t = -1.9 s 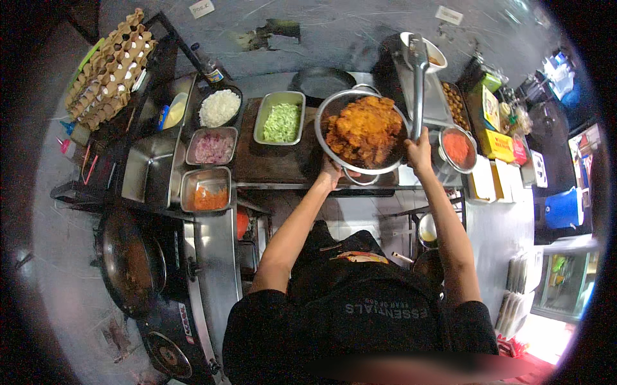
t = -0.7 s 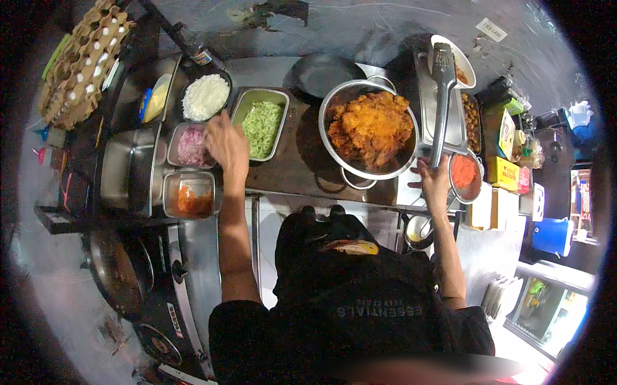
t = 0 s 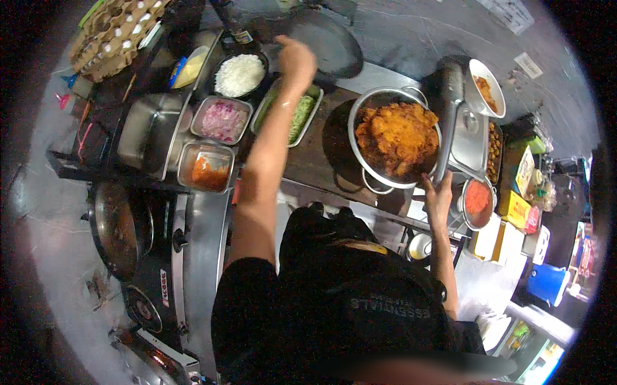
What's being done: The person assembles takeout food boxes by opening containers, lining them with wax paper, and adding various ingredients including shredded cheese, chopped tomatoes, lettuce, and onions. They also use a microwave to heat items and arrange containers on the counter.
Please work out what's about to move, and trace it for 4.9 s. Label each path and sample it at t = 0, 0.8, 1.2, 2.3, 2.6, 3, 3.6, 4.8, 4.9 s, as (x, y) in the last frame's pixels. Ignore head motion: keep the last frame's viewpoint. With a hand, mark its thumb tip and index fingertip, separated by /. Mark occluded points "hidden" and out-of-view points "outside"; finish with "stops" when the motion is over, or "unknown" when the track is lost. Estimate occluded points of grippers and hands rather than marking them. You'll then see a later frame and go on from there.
metal tongs: (447, 125) (410, 123) (415, 118) (409, 148) stops
round black plate: (325, 45) (280, 247) (286, 208) hidden hidden hidden hidden hidden hidden
steel pan of chopped tomato: (206, 167) (206, 167) (206, 167) (206, 167) (206, 167) (225, 189) (293, 347) (464, 305) (464, 300)
left hand: (298, 49)/(284, 42) (242, 252)/(236, 246) (272, 224)/(263, 217) (300, 208)/(300, 203) (212, 186)/(206, 188) (226, 211)/(211, 202) (255, 336)/(239, 317) (450, 290)/(455, 268) (454, 287)/(459, 268)
right hand: (426, 176)/(437, 173) (423, 170)/(436, 142) (426, 168)/(438, 139) (357, 262)/(352, 250) (356, 267)/(350, 257) (350, 279)/(343, 267) (333, 355)/(353, 339) (459, 318)/(463, 313) (473, 318)/(479, 312)

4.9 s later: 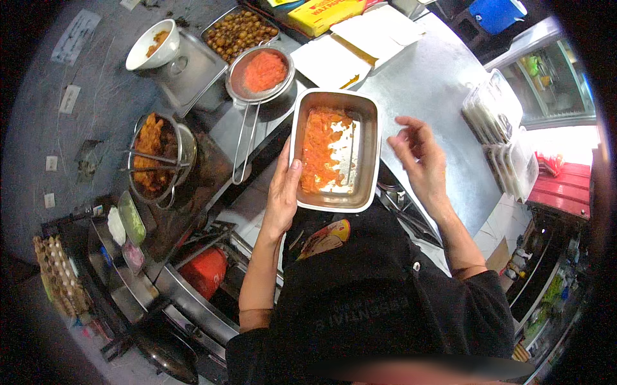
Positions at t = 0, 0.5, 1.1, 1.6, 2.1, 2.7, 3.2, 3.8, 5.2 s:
steel pan of chopped tomato: (335, 150) (364, 131) (344, 126) (340, 119) (360, 126) (351, 120) (361, 119) (361, 122) (373, 117)
left hand: (296, 163)/(290, 138) (327, 140)/(322, 118) (311, 135)/(307, 114) (308, 128)/(304, 106) (330, 136)/(325, 114) (314, 128)/(311, 112) (322, 129)/(320, 110) (338, 137)/(332, 114) (326, 123)/(326, 107)
right hand: (390, 141)/(394, 124) (343, 136)/(341, 122) (366, 123)/(358, 105) (349, 145)/(340, 135) (328, 160)/(331, 149) (353, 148)/(346, 142) (345, 123)/(342, 114) (329, 158)/(327, 153) (356, 130)/(354, 123)

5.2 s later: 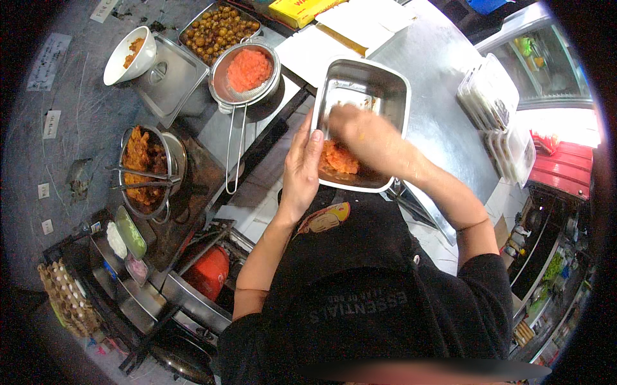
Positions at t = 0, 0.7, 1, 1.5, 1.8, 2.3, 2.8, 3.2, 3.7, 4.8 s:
steel colander bowl of fried chicken: (149, 170) (149, 170) (149, 170) (149, 170) (149, 170) (149, 170) (149, 170) (155, 166) (159, 161) (147, 177)
steel pan of chopped tomato: (361, 125) (352, 135) (358, 139) (376, 129) (398, 118) stops
left hand: (312, 133)/(311, 111) (284, 143)/(289, 120) (287, 150)/(292, 126) (350, 128)/(345, 117) (377, 117)/(371, 107) (330, 141)/(323, 121) (163, 225)/(164, 218) (174, 193)/(171, 189) (160, 200)/(160, 194) (254, 96)/(251, 93)
right hand: (344, 134)/(342, 126) (415, 322)/(400, 322) (401, 326)/(410, 323) (383, 148)/(377, 137) (400, 136)/(396, 132) (414, 111)/(413, 104) (369, 92)/(363, 77) (331, 127)/(326, 113) (316, 157)/(311, 142) (352, 83)/(345, 73)

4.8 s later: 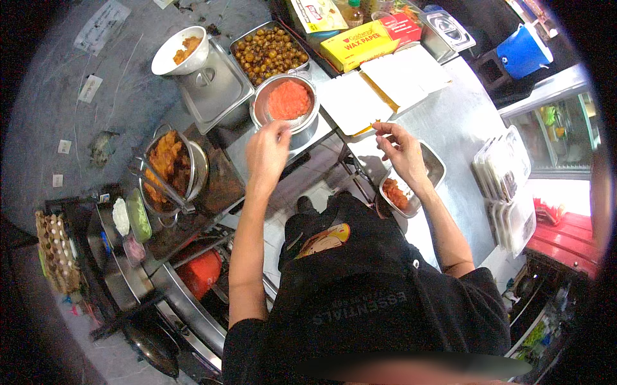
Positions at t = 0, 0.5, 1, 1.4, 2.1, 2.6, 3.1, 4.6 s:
white takeout box of yellow rice: (422, 69) (422, 69) (422, 69) (422, 69) (422, 69) (424, 71) (436, 72) (425, 68)
left hand: (292, 130)/(290, 126) (381, 92)/(375, 86) (359, 106)/(364, 94) (262, 127)/(248, 126) (372, 98)/(376, 111) (422, 75)/(413, 80) (430, 52)/(443, 46) (413, 47)/(432, 55)
right hand: (380, 139)/(376, 129) (419, 157)/(419, 147) (428, 140)/(427, 132) (368, 136)/(366, 126) (422, 136)/(424, 127) (441, 135)/(442, 128) (443, 118)/(443, 112) (270, 121)/(269, 120)

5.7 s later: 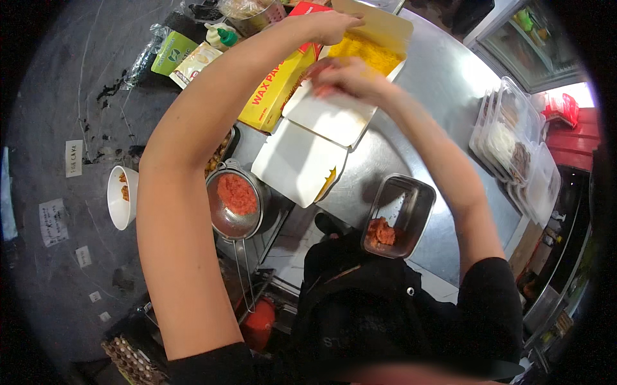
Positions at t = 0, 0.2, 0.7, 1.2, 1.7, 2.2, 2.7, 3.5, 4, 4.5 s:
left hand: (325, 32)/(361, 22) (335, 29)/(370, 20) (338, 28)/(371, 23) (337, 30)/(365, 22) (337, 29)/(360, 23) (339, 29)/(370, 23) (339, 29)/(361, 23) (342, 33)/(361, 22) (334, 34)/(357, 19) (336, 35)/(354, 26)
right hand: (302, 94)/(293, 90) (353, 34)/(349, 32) (349, 30)/(350, 40) (347, 37)/(344, 34) (352, 45)/(351, 42) (355, 38)/(349, 32) (354, 44)/(349, 40) (326, 68)/(315, 62) (238, 225)/(235, 220) (223, 223)/(219, 221)

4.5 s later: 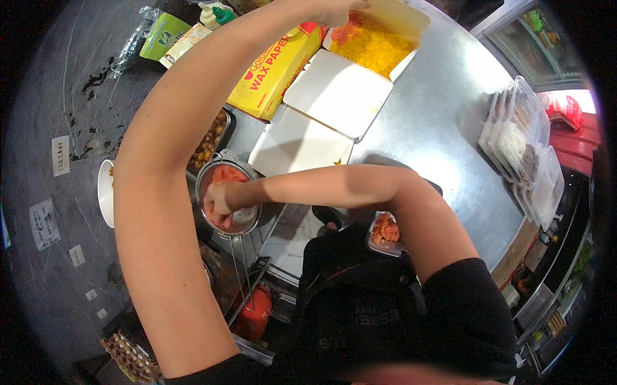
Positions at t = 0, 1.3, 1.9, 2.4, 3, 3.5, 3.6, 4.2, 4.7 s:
white takeout box of yellow rice: (376, 43) (377, 40) (378, 41) (369, 41) (369, 42) (366, 46) (365, 47) (362, 51) (362, 51)
white takeout box of yellow rice: (338, 93) (338, 93) (338, 93) (338, 93) (355, 94) (349, 90) (350, 91) (330, 99) (330, 99)
left hand: (344, 21)/(362, 12) (341, 14)/(357, 7) (341, 18)/(355, 13) (344, 13)/(359, 9) (331, 98)/(358, 68) (348, 42)/(364, 35) (351, 26)/(372, 21) (98, 301)/(80, 281) (192, 315)/(197, 310)
right hand: (220, 221)/(215, 219) (349, 33)/(341, 27) (369, 32)/(354, 22) (361, 26)/(351, 19) (394, 55)/(390, 48) (425, 82)/(421, 75) (437, 92)/(434, 82) (470, 191)/(446, 144) outside/(243, 370)

